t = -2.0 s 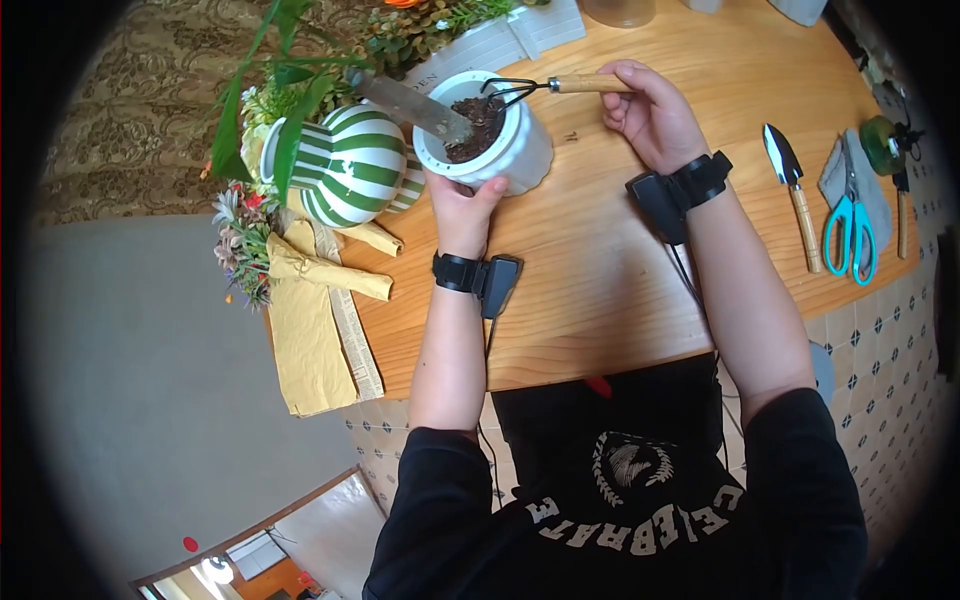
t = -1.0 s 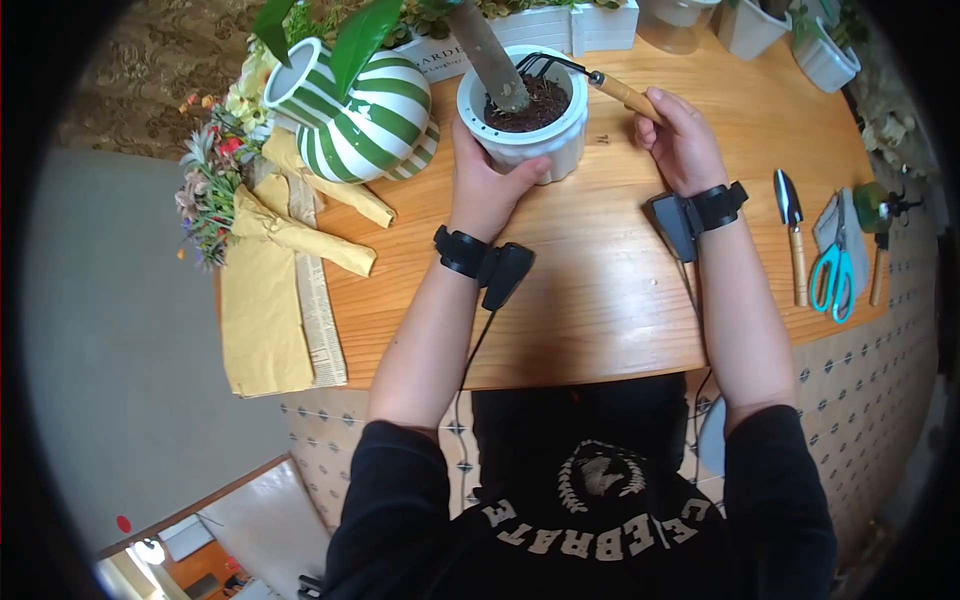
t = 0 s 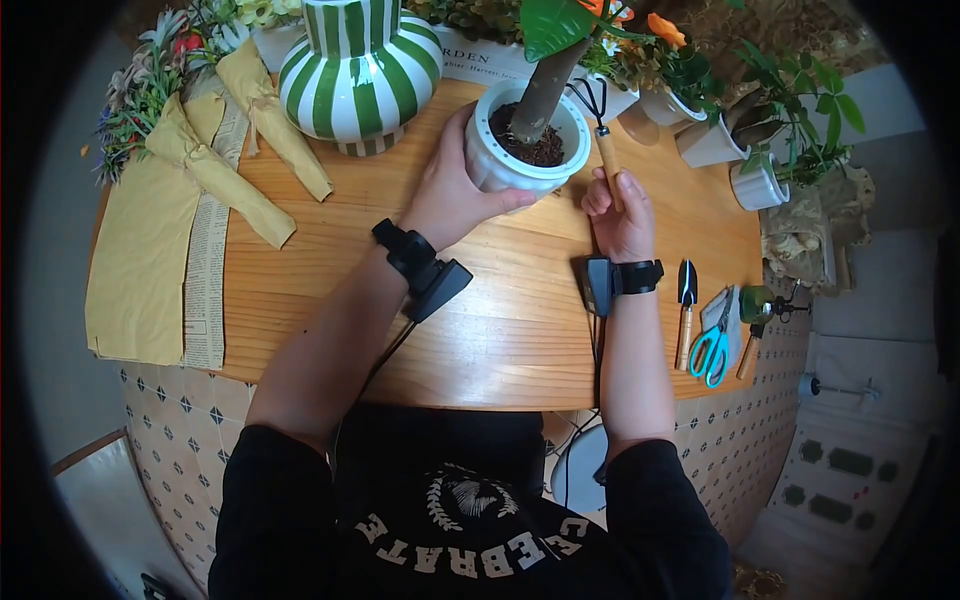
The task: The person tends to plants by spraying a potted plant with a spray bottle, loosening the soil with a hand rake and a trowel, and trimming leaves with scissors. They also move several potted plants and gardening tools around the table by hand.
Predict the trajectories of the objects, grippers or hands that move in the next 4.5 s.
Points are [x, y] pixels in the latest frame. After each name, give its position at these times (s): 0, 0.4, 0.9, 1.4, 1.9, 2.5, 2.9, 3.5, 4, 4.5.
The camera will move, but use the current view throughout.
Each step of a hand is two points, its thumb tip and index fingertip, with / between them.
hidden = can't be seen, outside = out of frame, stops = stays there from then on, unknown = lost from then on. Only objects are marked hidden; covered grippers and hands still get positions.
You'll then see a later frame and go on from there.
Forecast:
wooden-handled hand rake: [603, 135] [602, 147] [600, 147] [596, 156] [596, 158] [592, 160] [592, 161] [588, 172] [586, 173] [592, 169]
right hand: [622, 175]/[598, 172] [620, 185]/[597, 174] [608, 185]/[587, 172] [603, 190]/[577, 176] [614, 176]/[582, 180] [602, 179]/[573, 178] [598, 178]/[568, 178] [599, 177]/[570, 183] stops

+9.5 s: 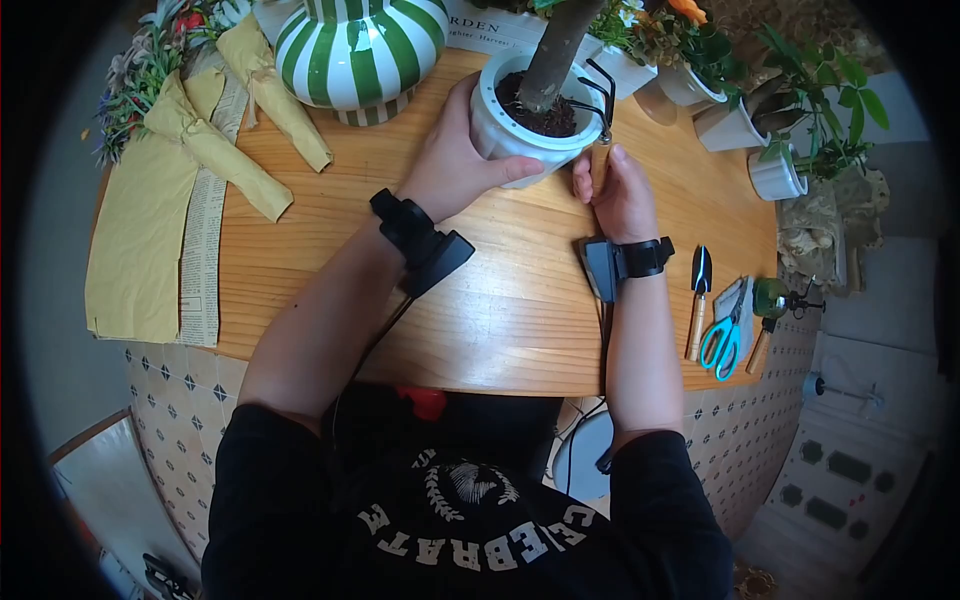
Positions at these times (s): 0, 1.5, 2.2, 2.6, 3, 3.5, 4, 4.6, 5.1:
right hand: [615, 146]/[581, 162] [614, 145]/[579, 157] [613, 146]/[580, 155] [612, 151]/[578, 169] [615, 153]/[580, 155] [622, 158]/[588, 157] [623, 168]/[587, 162] [616, 154]/[589, 163] [621, 145]/[598, 160]

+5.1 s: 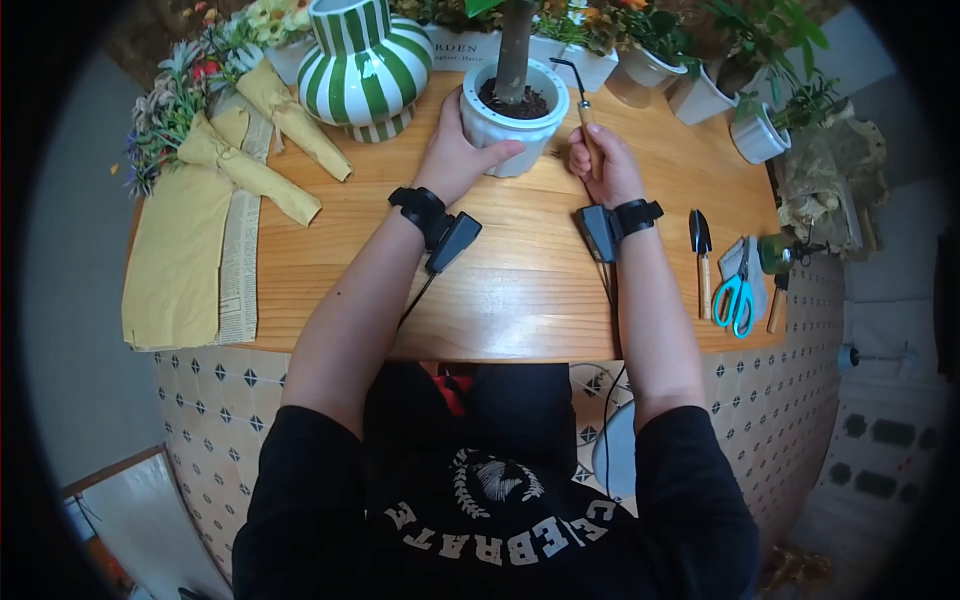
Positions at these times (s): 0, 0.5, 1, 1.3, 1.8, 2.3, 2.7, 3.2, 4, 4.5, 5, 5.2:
wooden-handled hand rake: [583, 109] [601, 146] [612, 178] [618, 182] [621, 181] [624, 180] [627, 182] [629, 185] [627, 179] stops
white ribbed pot with thick-trunked plant: [514, 114] [506, 133] [496, 170] [496, 170] [497, 172] [499, 171] [499, 171] [499, 169] stops
left hand: [521, 148]/[472, 86] [521, 164]/[471, 101] [511, 216]/[455, 142] [509, 217]/[455, 143] [509, 216]/[462, 149] [513, 221]/[462, 155] [508, 219]/[459, 148] [506, 215]/[467, 149] [490, 210]/[460, 137] [479, 203]/[486, 132] stops
right hand: [590, 123]/[574, 139] [606, 161]/[590, 182] [611, 196]/[591, 212] [616, 197]/[597, 214] unknown

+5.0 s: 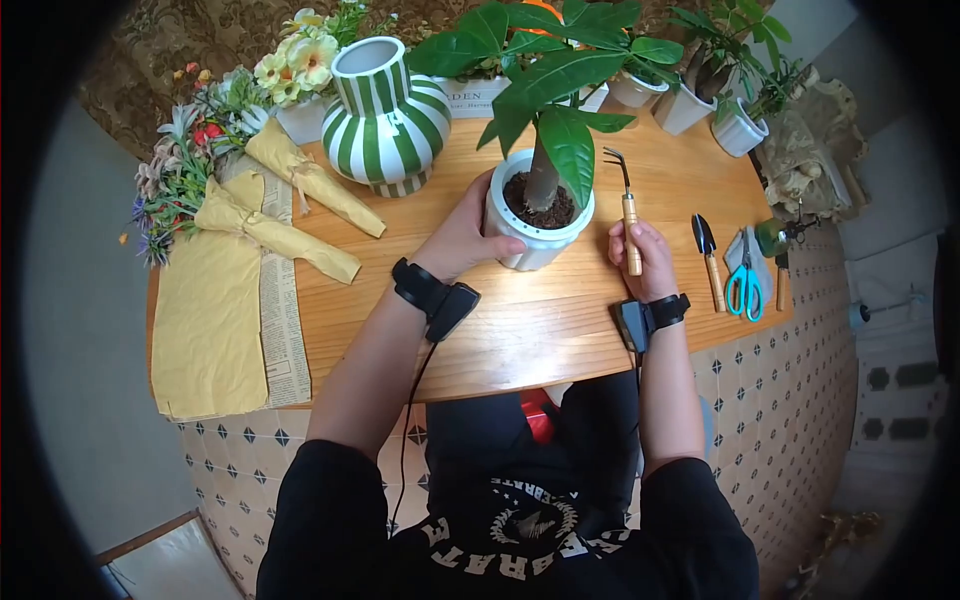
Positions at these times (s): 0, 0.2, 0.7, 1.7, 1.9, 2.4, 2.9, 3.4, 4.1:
wooden-handled hand rake: [629, 201] [633, 202] [612, 221] [615, 220] [613, 225] [612, 222] [608, 211] stops
left hand: [527, 247]/[510, 172] [527, 248]/[509, 171] [531, 242]/[491, 166] stops
right hand: [632, 223]/[616, 230] [631, 227]/[612, 226] [623, 246]/[605, 229] [635, 240]/[605, 230] [637, 243]/[608, 235] [634, 239]/[614, 230] [628, 232]/[619, 224] stops

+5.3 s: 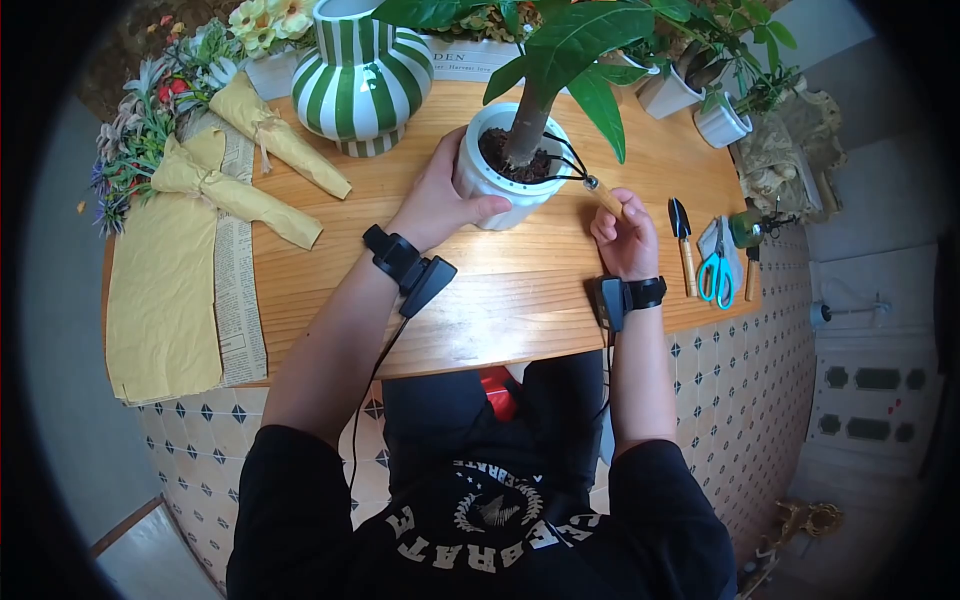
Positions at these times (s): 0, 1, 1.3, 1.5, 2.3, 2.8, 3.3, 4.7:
wooden-handled hand rake: [594, 184] [588, 164] [586, 165] [586, 165] [586, 162] [582, 166] [589, 181] [586, 177]
right hand: [630, 206]/[614, 196] [620, 199]/[604, 189] [620, 199]/[603, 190] [618, 200]/[603, 191] [613, 204]/[602, 189] [611, 207]/[599, 191] [613, 209]/[601, 197] [606, 214]/[599, 195]

